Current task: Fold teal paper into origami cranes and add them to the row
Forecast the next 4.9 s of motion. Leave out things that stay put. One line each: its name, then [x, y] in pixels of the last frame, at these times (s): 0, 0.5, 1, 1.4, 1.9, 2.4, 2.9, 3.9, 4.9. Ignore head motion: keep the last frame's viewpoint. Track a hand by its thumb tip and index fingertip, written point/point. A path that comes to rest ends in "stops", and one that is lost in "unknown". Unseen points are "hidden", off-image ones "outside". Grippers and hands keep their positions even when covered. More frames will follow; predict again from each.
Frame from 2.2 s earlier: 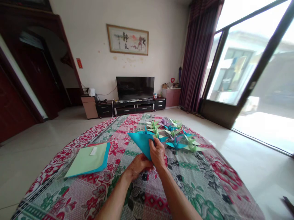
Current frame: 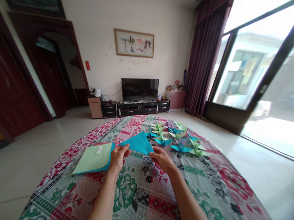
teal paper sheet: [139, 144] [139, 145] [139, 141] [138, 146] [144, 149] [144, 160] [146, 161] [144, 160] [143, 158]
left hand: [129, 145]/[127, 149] [122, 142]/[122, 146] [120, 142]/[122, 146] [133, 144]/[131, 139] [133, 151]/[134, 151] [129, 156]/[133, 153] [131, 158]/[138, 156] [139, 160]/[145, 160] [138, 159]/[141, 151]
right hand: [149, 154]/[150, 151] [150, 154]/[150, 152] [149, 151]/[148, 148] [145, 154]/[146, 153] [151, 149]/[151, 142] [155, 158]/[150, 155] [162, 167]/[154, 152] unknown

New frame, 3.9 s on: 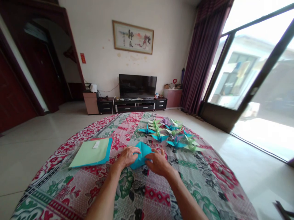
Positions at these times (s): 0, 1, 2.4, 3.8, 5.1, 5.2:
teal paper sheet: [141, 155] [140, 153] [140, 154] [136, 146] stops
left hand: [136, 154]/[142, 155] [135, 153]/[138, 146] [140, 145]/[139, 146] [131, 137]/[130, 139] stops

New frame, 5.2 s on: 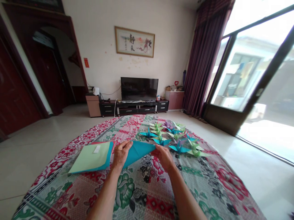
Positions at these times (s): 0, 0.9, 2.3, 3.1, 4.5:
teal paper sheet: [137, 151] [140, 162] [146, 146] [145, 149] [145, 156]
left hand: [132, 142]/[132, 143] [142, 148]/[143, 150] [146, 147]/[145, 150] [137, 145]/[136, 147] [130, 146]/[128, 147]
right hand: [157, 144]/[152, 147] [145, 154]/[150, 159] [153, 143]/[150, 143] [150, 143]/[149, 144] [149, 150]/[150, 155]

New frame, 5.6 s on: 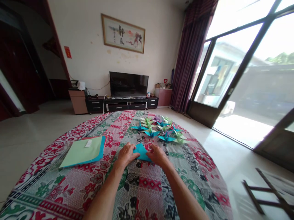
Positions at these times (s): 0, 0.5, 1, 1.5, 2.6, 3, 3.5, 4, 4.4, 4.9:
teal paper sheet: [142, 153] [138, 151] [139, 151] [140, 148] [143, 149] [142, 149] [142, 147] [140, 146] [140, 145] [141, 138]
left hand: [138, 154]/[135, 149] [132, 153]/[132, 149] [129, 150]/[129, 152] [135, 151]/[136, 151] [138, 154]/[135, 147] [138, 153]/[135, 147] [138, 153]/[135, 147] [134, 145]/[132, 138] [134, 141]/[136, 135] [131, 145]/[134, 144]
right hand: [149, 151]/[149, 150] [143, 157]/[140, 158] [148, 153]/[146, 151] [144, 152]/[143, 153] [161, 151]/[157, 149] [150, 148]/[150, 147] [149, 147]/[148, 144] [148, 145]/[147, 145] stops

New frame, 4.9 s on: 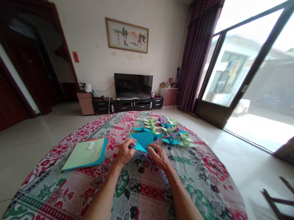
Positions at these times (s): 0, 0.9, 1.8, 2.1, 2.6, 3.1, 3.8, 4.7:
teal paper sheet: [143, 141] [140, 149] [140, 148] [141, 147] [139, 147] stops
left hand: [132, 148]/[135, 147] [125, 155]/[134, 152] [131, 147]/[134, 140] [133, 146]/[135, 139] [127, 146]/[132, 145] [133, 147]/[133, 147] [130, 145]/[131, 142] [129, 144]/[129, 143]
right hand: [150, 147]/[148, 148] [151, 156]/[146, 154] [143, 160]/[141, 156] [142, 158]/[141, 159] [136, 163]/[137, 160] [138, 164]/[139, 166] [138, 165]/[137, 164] [141, 161]/[140, 161]

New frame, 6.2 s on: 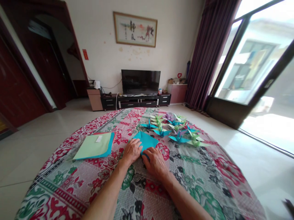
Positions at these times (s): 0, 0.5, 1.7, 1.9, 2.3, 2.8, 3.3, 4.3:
left hand: [142, 145]/[143, 143] [140, 145]/[141, 142] [141, 152]/[140, 142] [142, 152]/[140, 142] unknown
right hand: [145, 156]/[143, 154] [147, 154]/[147, 151] [146, 160]/[147, 150] [146, 161]/[147, 150] [146, 162]/[147, 150] [145, 164]/[141, 161] [145, 165]/[142, 162] unknown

